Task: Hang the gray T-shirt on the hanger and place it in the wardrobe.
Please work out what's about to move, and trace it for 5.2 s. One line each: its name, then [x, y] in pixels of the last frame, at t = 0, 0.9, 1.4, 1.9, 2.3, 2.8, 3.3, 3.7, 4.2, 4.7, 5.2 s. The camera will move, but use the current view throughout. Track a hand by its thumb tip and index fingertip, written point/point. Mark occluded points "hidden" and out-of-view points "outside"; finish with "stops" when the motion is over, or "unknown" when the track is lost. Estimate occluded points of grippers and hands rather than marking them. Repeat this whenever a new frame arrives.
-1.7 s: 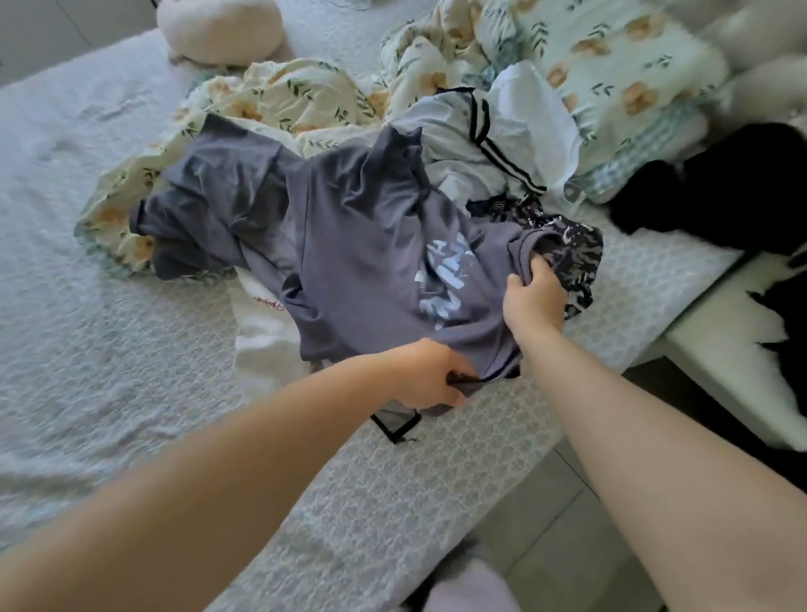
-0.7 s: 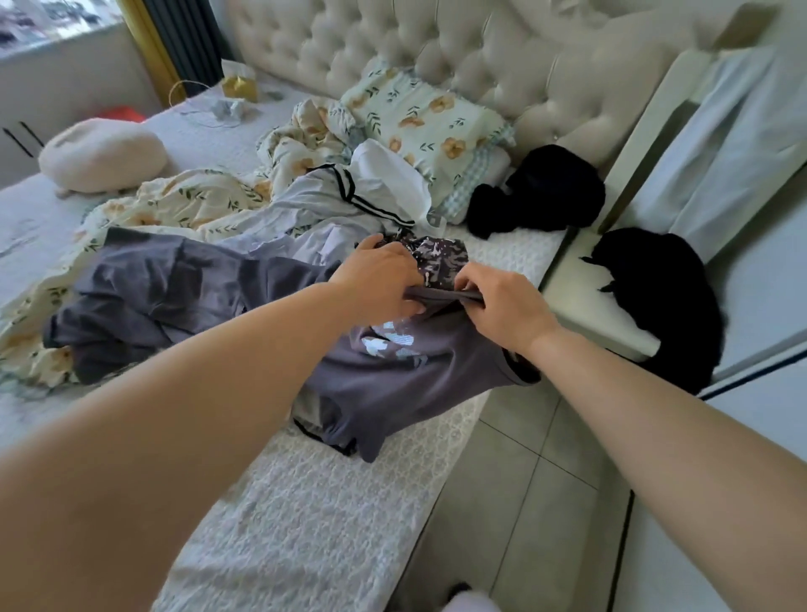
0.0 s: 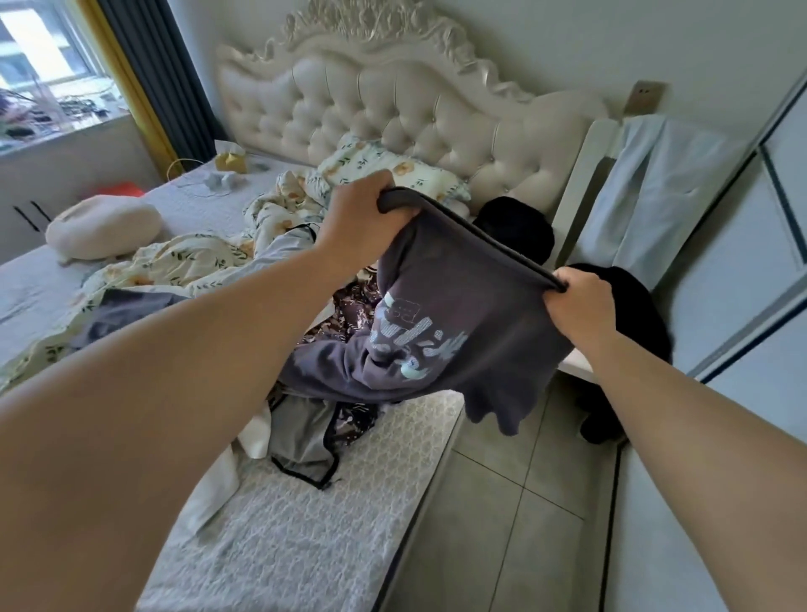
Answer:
gray T-shirt with light blue lettering: [435, 328] [538, 403] [534, 424] [556, 500] outside hidden hidden hidden hidden hidden hidden
left hand: [407, 205]/[391, 209] [472, 288]/[452, 319] [451, 295]/[456, 306] [524, 266]/[523, 297] outside unknown
right hand: [551, 290]/[550, 297] [620, 291]/[629, 300] [640, 314]/[633, 330] outside/[781, 406] outside unknown

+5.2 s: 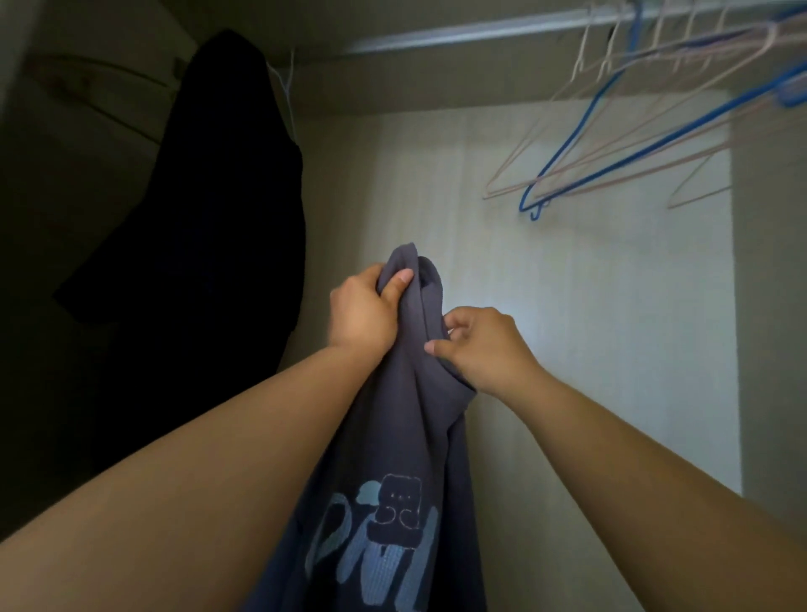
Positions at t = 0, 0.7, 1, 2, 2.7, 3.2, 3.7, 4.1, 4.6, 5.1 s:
gray T-shirt with light blue lettering: [391, 467] [457, 315] [475, 294] [458, 300] [420, 392] [420, 485] [507, 603] outside outside outside
pink wire hanger: [593, 120] [593, 120] [586, 110] [584, 92] [477, 250] [494, 361] [560, 483] [569, 554] [608, 560] [611, 555]
left hand: [403, 266]/[397, 291] [460, 150]/[443, 166] [468, 136]/[447, 149] [453, 160]/[439, 177] [425, 259]/[418, 256] [453, 327]/[448, 334] [524, 415]/[508, 428] [516, 459]/[495, 482] [454, 453]/[438, 460] [436, 440]/[435, 446]
right hand: [422, 342]/[438, 340] [497, 195]/[502, 208] [614, 82]/[607, 63] [680, 67]/[662, 68] [585, 262]/[570, 243] [623, 384]/[616, 389] [583, 412]/[570, 440] [590, 469]/[581, 494] [644, 484]/[630, 516] [658, 489]/[642, 510]

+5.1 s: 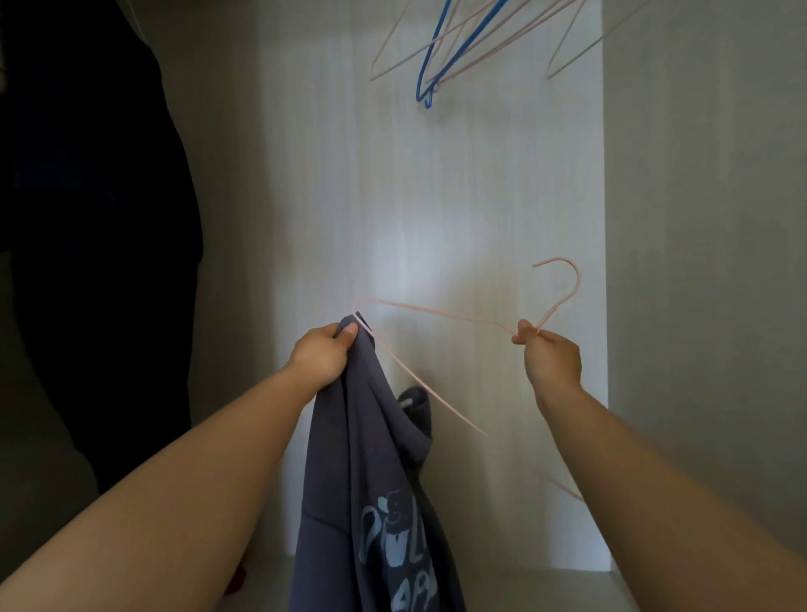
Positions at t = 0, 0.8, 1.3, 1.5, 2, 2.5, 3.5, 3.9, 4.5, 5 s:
gray T-shirt with light blue lettering: [366, 492] [340, 501] [320, 498] [318, 499] [327, 505] [317, 509] [310, 528] [338, 539] [358, 542] [365, 541]
pink wire hanger: [494, 376] [474, 372] [419, 379] [428, 379] [404, 387] [362, 337] [302, 340] [304, 380] [359, 389] [354, 380]
left hand: [349, 320]/[353, 328] [331, 320]/[343, 336] [365, 335]/[372, 349] [360, 334]/[360, 347] [366, 334]/[367, 344] [314, 308]/[318, 321] [245, 321]/[256, 324] [256, 349]/[260, 345] [317, 352]/[317, 352] [305, 344]/[311, 355]
right hand: [523, 320]/[511, 337] [501, 316]/[489, 335] [411, 318]/[411, 343] [429, 311]/[422, 336] [407, 331]/[396, 324] [427, 418]/[422, 417] [422, 445]/[416, 445] [457, 397]/[444, 402] [425, 342]/[425, 355] [408, 346]/[404, 364]

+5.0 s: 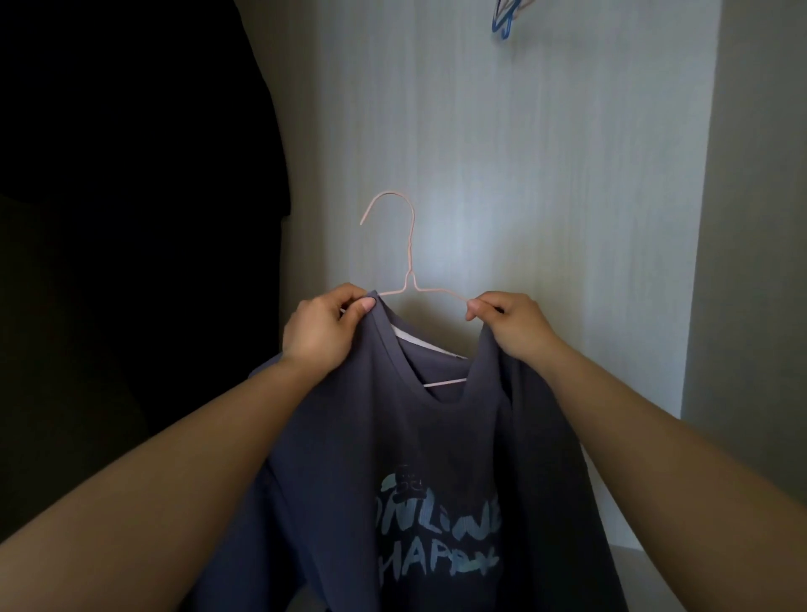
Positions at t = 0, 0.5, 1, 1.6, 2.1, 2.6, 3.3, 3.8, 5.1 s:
gray T-shirt with light blue lettering: [422, 492] [412, 466] [423, 456] [409, 461] [396, 457] [391, 426] [371, 327] [366, 234] [336, 152]
pink wire hanger: [414, 334] [439, 301] [437, 282] [420, 284] [396, 277] [369, 244] [379, 110] [389, 9] outside
left hand: [364, 295]/[370, 306] [301, 275]/[307, 287] [312, 277]/[313, 288] [314, 268]/[319, 279] [283, 265]/[293, 270] [272, 240]/[278, 231] [451, 273]/[361, 212] [381, 169]/[356, 112] [342, 115]/[330, 40]
right hand: [471, 302]/[466, 321] [500, 283]/[494, 301] [505, 255]/[497, 275] [487, 254]/[474, 276] [490, 281]/[488, 295] [483, 234]/[474, 259] [425, 101]/[431, 135] outside/[440, 34] outside

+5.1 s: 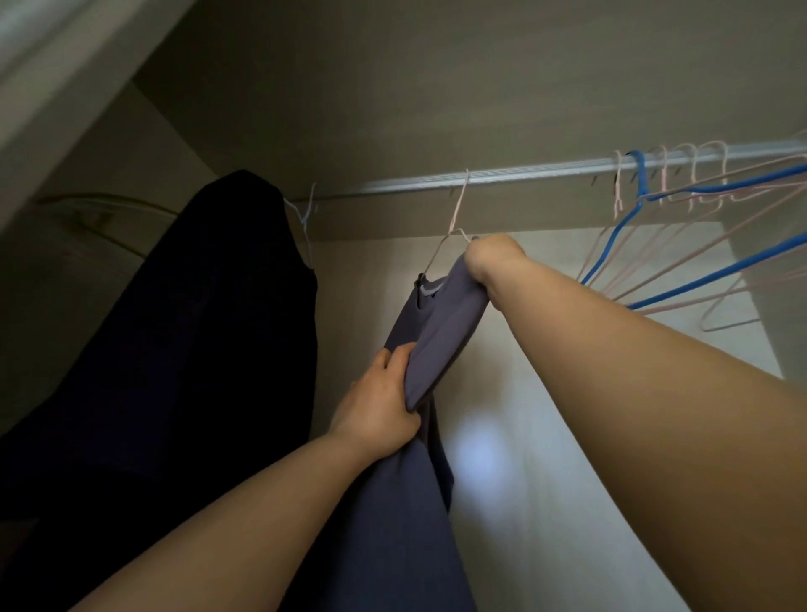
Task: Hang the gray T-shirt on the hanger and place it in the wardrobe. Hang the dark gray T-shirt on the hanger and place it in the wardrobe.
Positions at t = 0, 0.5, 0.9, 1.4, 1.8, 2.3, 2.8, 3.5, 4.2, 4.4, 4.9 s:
gray T-shirt with light blue lettering: [403, 454] [391, 481] [352, 474] [285, 438] [258, 432] [215, 605] [215, 605] [215, 605] hidden hidden hidden
pink wire hanger: [451, 262] [438, 258] [382, 251] [322, 242] [323, 258] [343, 278] hidden hidden hidden hidden hidden
left hand: [413, 408]/[414, 339] [360, 414]/[354, 323] [334, 459]/[353, 395] [314, 489]/[292, 430] [286, 496]/[268, 440] outside outside unknown
right hand: [474, 251]/[472, 255] [422, 239]/[419, 255] [349, 224]/[352, 244] [267, 226]/[283, 242] [287, 241]/[302, 254] [300, 595]/[328, 527] outside unknown

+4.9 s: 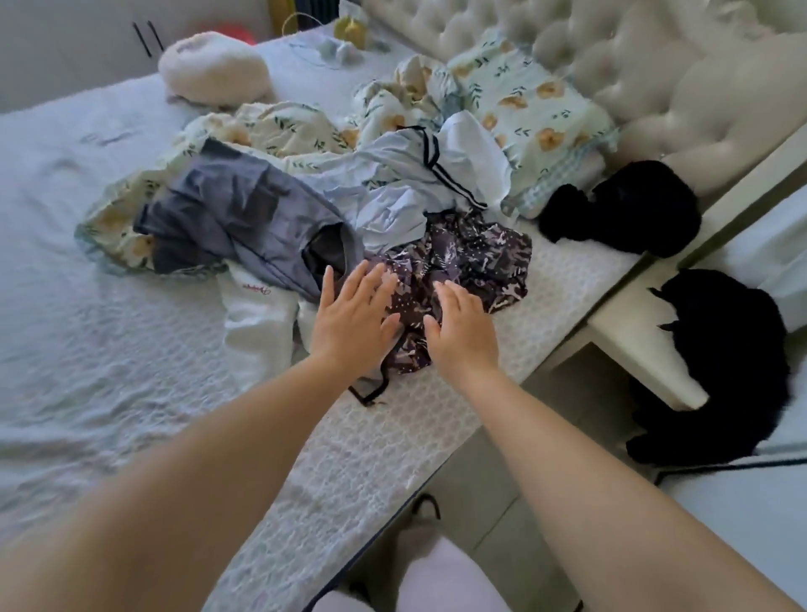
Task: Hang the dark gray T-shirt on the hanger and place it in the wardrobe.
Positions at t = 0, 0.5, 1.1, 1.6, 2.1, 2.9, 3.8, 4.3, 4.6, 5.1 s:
dark gray T-shirt with black lettering: [246, 221] [246, 221] [246, 221] [267, 219] [266, 198] [391, 272] [454, 276] [441, 284] [427, 286] [415, 279]
left hand: [397, 310]/[392, 269] [333, 298]/[329, 286] [331, 292]/[328, 280] [342, 279]/[342, 278] [354, 248]/[344, 244] [385, 275]/[386, 265] [436, 217]/[424, 231] [422, 182]/[427, 185] [467, 222]/[475, 220] [464, 210]/[467, 191]
right hand: [428, 312]/[438, 279] [381, 283]/[385, 269] [370, 282]/[366, 280] [356, 293]/[359, 283] [362, 251]/[360, 251] [510, 252]/[515, 251] [593, 220]/[593, 231] [574, 220]/[562, 215] [513, 213]/[495, 205] [482, 203]/[475, 172]

